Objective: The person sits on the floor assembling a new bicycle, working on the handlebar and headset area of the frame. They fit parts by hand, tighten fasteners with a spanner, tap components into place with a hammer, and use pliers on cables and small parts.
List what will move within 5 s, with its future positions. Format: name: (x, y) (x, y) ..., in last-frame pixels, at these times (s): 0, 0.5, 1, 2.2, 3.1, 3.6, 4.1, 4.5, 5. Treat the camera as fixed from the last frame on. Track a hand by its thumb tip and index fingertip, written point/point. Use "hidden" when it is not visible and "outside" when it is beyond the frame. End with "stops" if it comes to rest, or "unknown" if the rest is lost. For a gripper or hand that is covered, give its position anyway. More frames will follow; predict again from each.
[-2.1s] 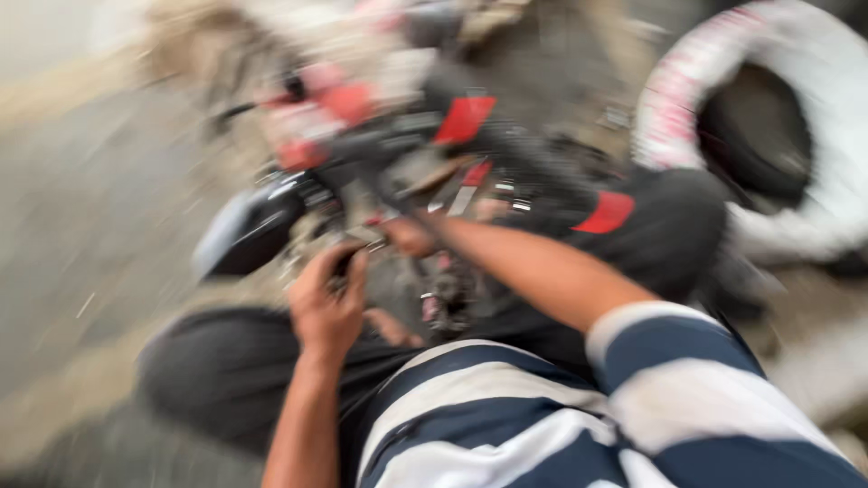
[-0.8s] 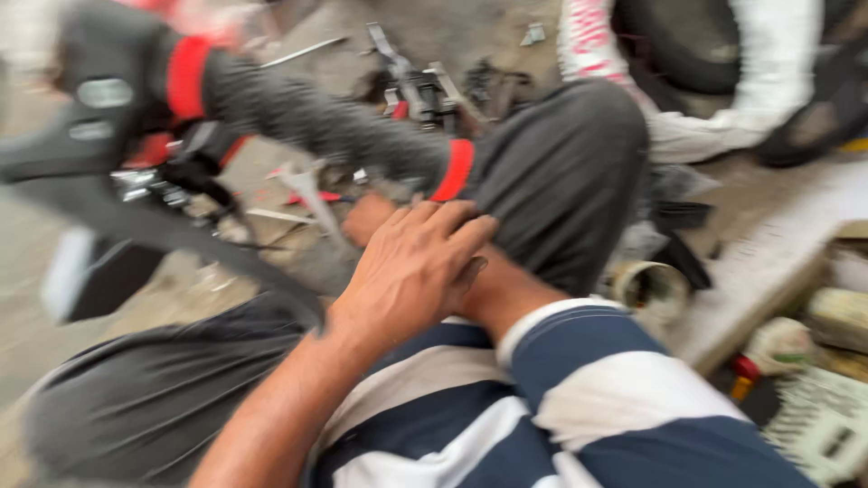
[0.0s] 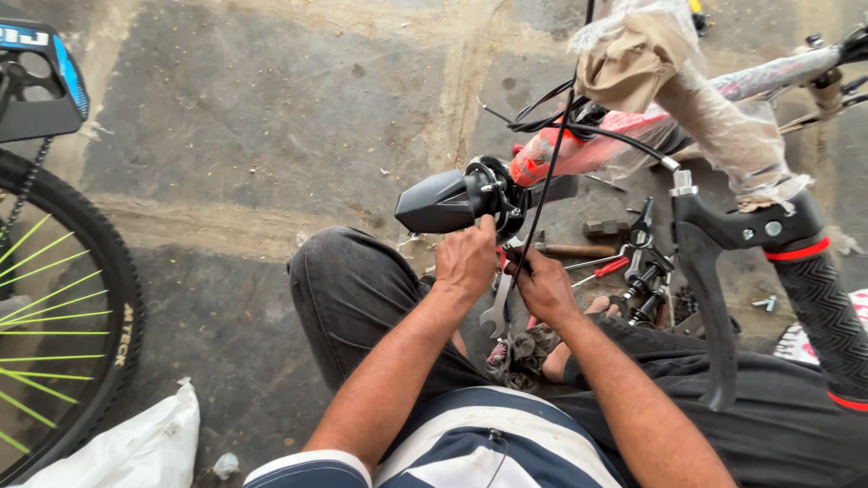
slim steel socket spanner: hidden hidden hidden hidden (586, 252) (571, 236) (560, 232) (562, 235) (530, 250)
left hand: (484, 239)/(484, 234) (479, 240)/(482, 235) (484, 248)/(483, 232) (496, 233)/(489, 226) (477, 232)/(476, 233) (468, 227)/(471, 233) (468, 229)/(469, 237) (474, 231)/(472, 236) (475, 234)/(471, 231)
right hand: (512, 264)/(513, 252) (510, 260)/(508, 248) (497, 248)/(499, 246) (518, 260)/(525, 239) (559, 231)/(548, 232) (541, 200)/(529, 197) (530, 199)/(519, 196) (532, 200)/(521, 195) (502, 212)/(503, 201)

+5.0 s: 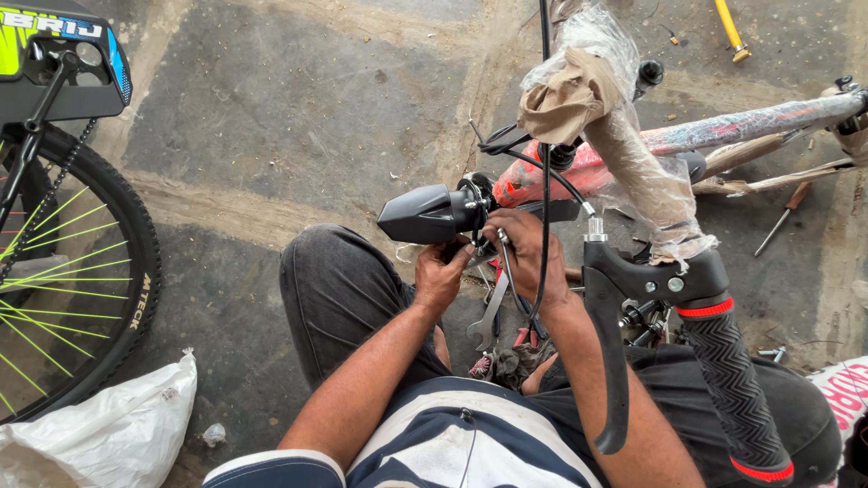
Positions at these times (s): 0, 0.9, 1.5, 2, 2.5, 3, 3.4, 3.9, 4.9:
red bicycle frame with handlebar and fork: (545, 174) (545, 170) (545, 171) (542, 171) (539, 173) (531, 173) (526, 166) (533, 161) (535, 160)
left hand: (470, 248)/(468, 244) (472, 251)/(469, 246) (467, 243)/(468, 243) (467, 242)/(471, 239) (468, 241)/(475, 233) (464, 239)/(464, 237) (459, 239)/(458, 230) (459, 231)/(453, 235) (459, 232)/(455, 234)
right hand: (489, 231)/(491, 220) (484, 264)/(488, 246) (473, 281)/(478, 245) (485, 270)/(488, 249) (498, 254)/(477, 232) (483, 238)/(475, 223) (463, 232)/(466, 214) (444, 240)/(422, 225) (448, 241)/(433, 230)

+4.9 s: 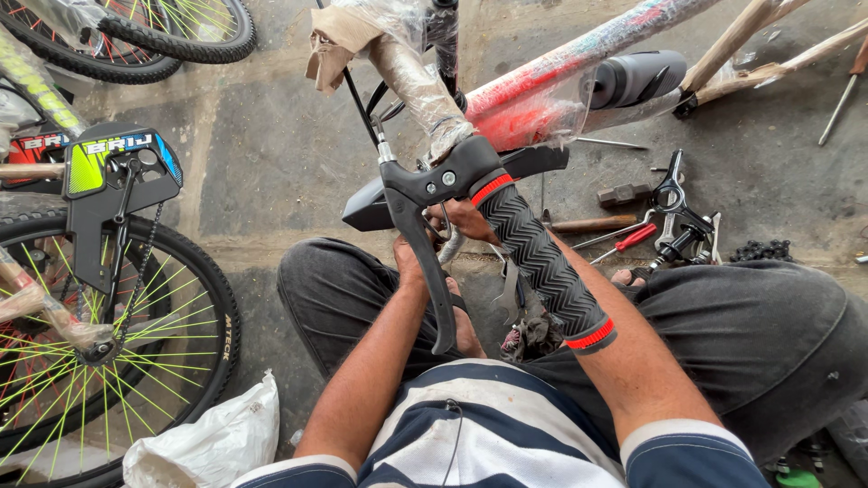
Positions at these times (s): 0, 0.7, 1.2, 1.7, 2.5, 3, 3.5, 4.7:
right hand: (428, 221)/(414, 215) (428, 209)/(417, 204) (430, 217)/(425, 212) (435, 226)/(428, 216) (434, 218)/(426, 212) (434, 217)/(425, 208) (441, 220)/(432, 209) (455, 218)/(468, 213)

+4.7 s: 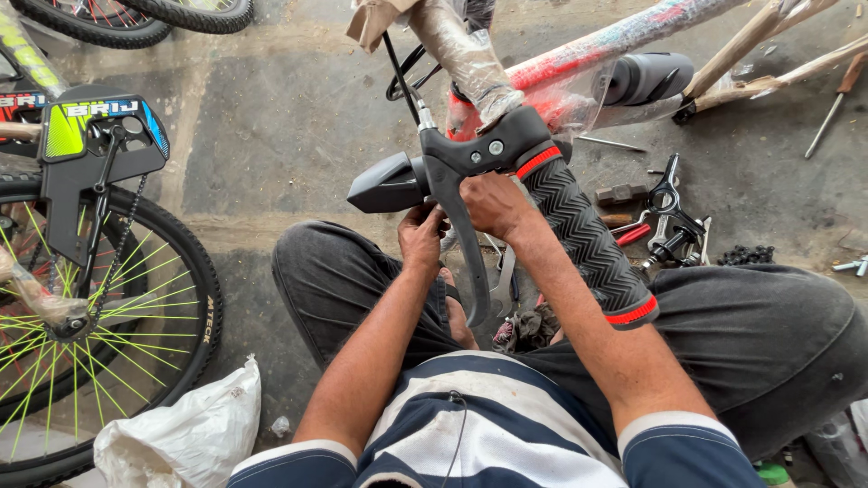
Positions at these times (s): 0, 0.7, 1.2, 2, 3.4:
red bicycle frame with handlebar and fork: (491, 108) (488, 106) (503, 109) (515, 111) (521, 100)
slim steel socket spanner: hidden hidden hidden (490, 222) (558, 230)
left hand: (442, 199)/(443, 197) (446, 205)/(426, 193) (469, 215)/(437, 164) (470, 204)/(458, 180) (467, 183)/(458, 160)
right hand: (457, 206)/(470, 202) (467, 205)/(459, 196) (493, 214)/(482, 198) (471, 219)/(477, 208) (469, 201)/(464, 180)

